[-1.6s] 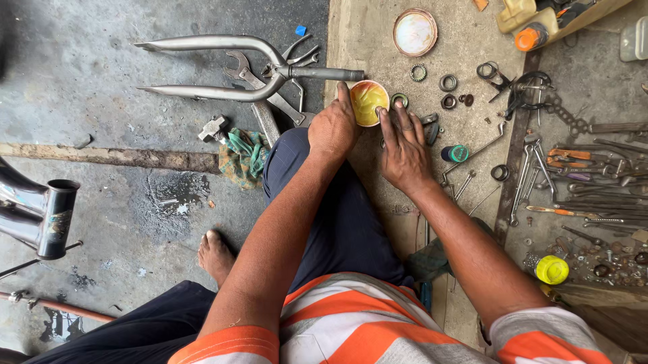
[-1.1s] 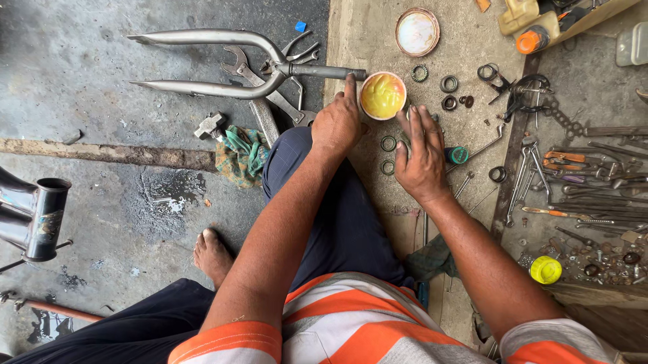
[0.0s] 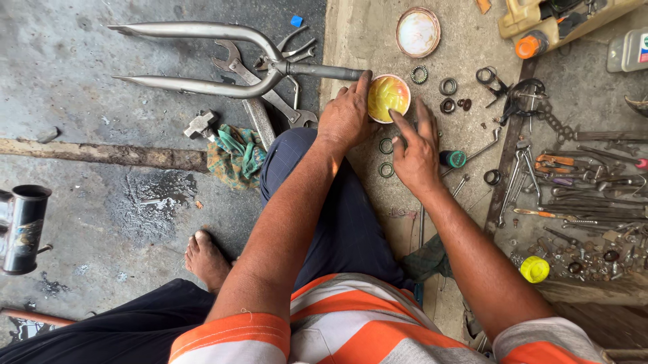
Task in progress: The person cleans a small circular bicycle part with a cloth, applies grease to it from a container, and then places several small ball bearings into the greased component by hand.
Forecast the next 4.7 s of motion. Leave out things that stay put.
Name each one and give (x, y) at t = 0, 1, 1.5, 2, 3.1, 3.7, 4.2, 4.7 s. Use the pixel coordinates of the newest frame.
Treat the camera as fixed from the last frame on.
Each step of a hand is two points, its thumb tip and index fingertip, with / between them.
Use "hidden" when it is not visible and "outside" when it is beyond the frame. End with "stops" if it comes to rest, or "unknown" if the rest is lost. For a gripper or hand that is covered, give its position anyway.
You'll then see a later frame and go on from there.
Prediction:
green patterned cloth: (236, 155) (287, 170) (325, 126) (300, 155) (398, 188) (437, 261) (443, 264) (443, 264)
dark metal ring: (492, 177) (492, 177) (492, 177) (492, 177) (492, 177) (492, 177) (476, 174) (508, 199)
left hand: (378, 124)/(365, 71) (284, 184)/(274, 168) (269, 177)/(267, 127) (280, 132)/(294, 128) (360, 159)/(373, 162) (379, 173)/(386, 169) (372, 173)/(378, 169) (372, 169)/(380, 167)
right hand: (397, 141)/(394, 110) (481, 283)/(502, 250) (357, 164)/(347, 148) (337, 195)/(336, 182) (382, 219)/(389, 214) (418, 268)/(412, 249) (466, 179)/(482, 161) (533, 220)/(539, 219)

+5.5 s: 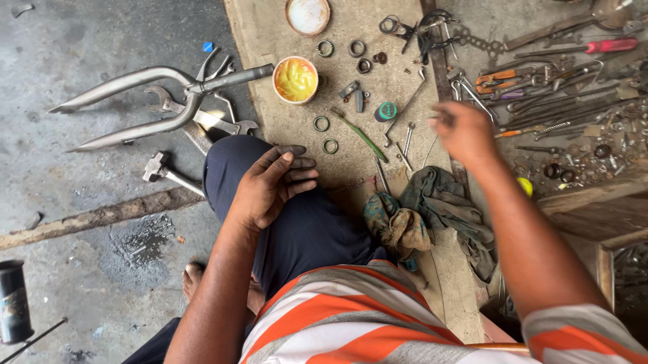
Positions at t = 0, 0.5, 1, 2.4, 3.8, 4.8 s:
small blue bottle: (382, 115) (351, 140) (337, 156) (324, 136) hidden (373, 125)
green bottle cap: (387, 110) (366, 137) (345, 158) (380, 104) stops
bunch of small ball bearings: hidden hidden hidden (375, 140) (375, 143) (362, 151)
left hand: (288, 154)/(302, 150) (331, 146)/(335, 134) (327, 136)/(342, 148) (338, 153)/(313, 134) (365, 175)/(369, 152) (361, 175)/(357, 161)
right hand: (428, 125)/(433, 106) (356, 147)/(367, 129) (352, 165)/(337, 148) (403, 99)/(362, 91) (431, 94)/(354, 85) (408, 106)/(331, 107)

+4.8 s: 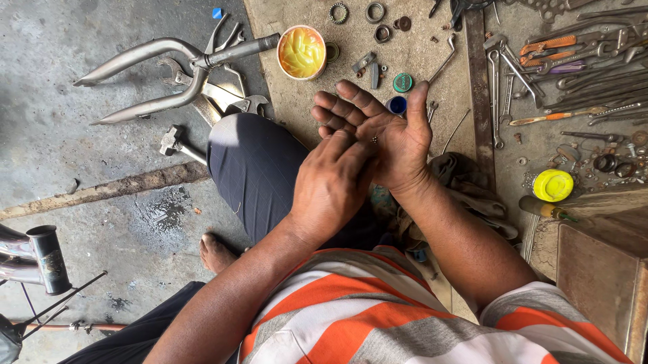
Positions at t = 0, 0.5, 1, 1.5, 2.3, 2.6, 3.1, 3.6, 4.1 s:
bunch of small ball bearings: (375, 139) hidden hidden hidden (450, 139) (430, 134) (420, 135) (399, 132) (418, 135)
metal bearing cup ring: (343, 125) (343, 125) (343, 125) (343, 125) (343, 125) (344, 129) (346, 137) (349, 148) hidden
left hand: (372, 165)/(368, 150) (368, 167)/(368, 152) (369, 173)/(367, 163) (406, 155)/(411, 139) (336, 100)/(338, 93) (333, 128)/(323, 121) (343, 127)/(332, 114) (350, 160)/(351, 139) (342, 129)/(337, 117)
right hand: (431, 87)/(341, 89) (420, 92)/(334, 97) (412, 114)/(344, 120) (425, 112)/(374, 120) (507, 100)/(450, 93) (487, 93)/(427, 91) (476, 90)/(412, 91) (463, 77)/(389, 83) (480, 87)/(409, 89)

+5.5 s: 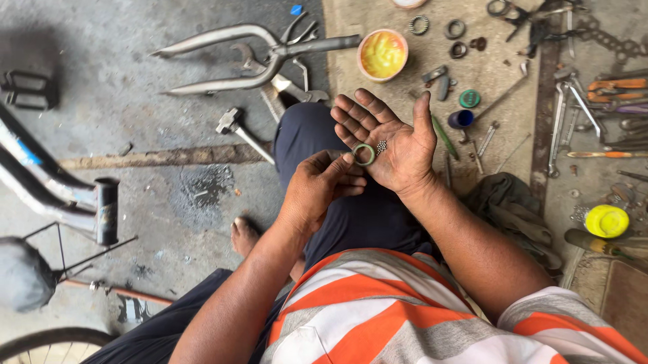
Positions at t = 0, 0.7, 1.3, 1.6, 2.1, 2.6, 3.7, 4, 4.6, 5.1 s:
bunch of small ball bearings: (382, 147) (349, 165) (348, 169) (352, 167) (360, 171) stops
metal bearing cup ring: (363, 155) (342, 167) (341, 171) (344, 168) (338, 152) (342, 154) (346, 177) (345, 177) (348, 176) (351, 168)
left hand: (350, 153)/(354, 159) (340, 176)/(337, 175) (338, 174)/(339, 173) (340, 171)/(343, 170) (329, 159)/(336, 156) (334, 161)/(340, 157) (342, 177)/(345, 179) (343, 184)/(345, 183) (341, 179)/(345, 180) (341, 172)/(348, 169)
right hand: (431, 93)/(358, 93) (389, 107)/(317, 120) (384, 113)/(315, 127) (388, 110)/(320, 124) (361, 137)/(333, 124) (357, 136)/(332, 124) (383, 118)/(328, 123) (383, 118)/(329, 124) (381, 122)/(324, 130) (377, 123)/(332, 123)

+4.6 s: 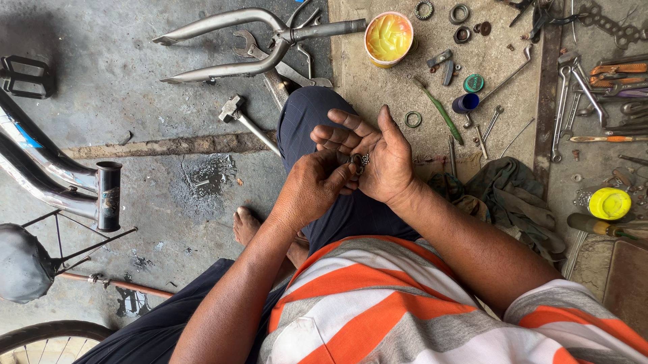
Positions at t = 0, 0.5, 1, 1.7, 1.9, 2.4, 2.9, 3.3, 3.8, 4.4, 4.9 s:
metal bearing cup ring: (356, 163) (359, 154) (348, 140) (351, 144) (351, 142) (351, 142) (351, 142) (360, 168) (360, 162) (356, 155) (350, 143)
left hand: (350, 165)/(353, 166) (351, 157)/(357, 155) (342, 145)/(349, 146) (345, 147)/(352, 149) (345, 148)/(352, 149) (345, 146)/(351, 148) (345, 148)/(352, 148) (352, 163)/(357, 169) (358, 167)/(357, 170) (352, 155)/(358, 156) (345, 148)/(353, 147)
right hand: (391, 107)/(332, 115) (387, 107)/(340, 108) (365, 131)/(344, 110) (369, 125)/(345, 113) (369, 128)/(345, 114) (368, 131)/(344, 112) (368, 127)/(344, 113) (387, 110)/(343, 107) (391, 109)/(339, 110) (387, 112)/(344, 109) (370, 128)/(346, 110)

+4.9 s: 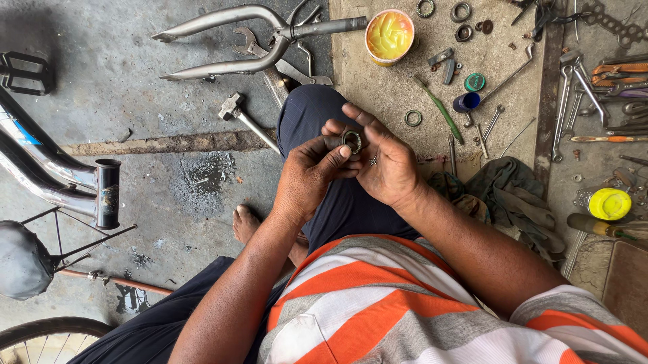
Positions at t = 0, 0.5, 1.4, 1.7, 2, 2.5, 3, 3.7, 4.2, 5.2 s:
metal bearing cup ring: (351, 142) (352, 143) (363, 164) (364, 163) (366, 162) (353, 140) (357, 145) (364, 173) (364, 166) (353, 145)
left hand: (347, 147)/(354, 146) (349, 146)/(355, 148) (362, 172)/(361, 173) (362, 173)/(361, 171) (363, 171)/(362, 168) (348, 150)/(354, 144) (355, 154)/(358, 149) (362, 173)/(362, 178) (363, 174)/(361, 172) (350, 152)/(355, 150)
right hand: (371, 127)/(347, 108) (370, 126)/(346, 108) (395, 110)/(340, 110) (394, 110)/(338, 111) (396, 108)/(340, 109) (373, 130)/(351, 111) (372, 130)/(351, 114) (392, 114)/(347, 112) (395, 113)/(341, 114) (374, 130)/(350, 111)

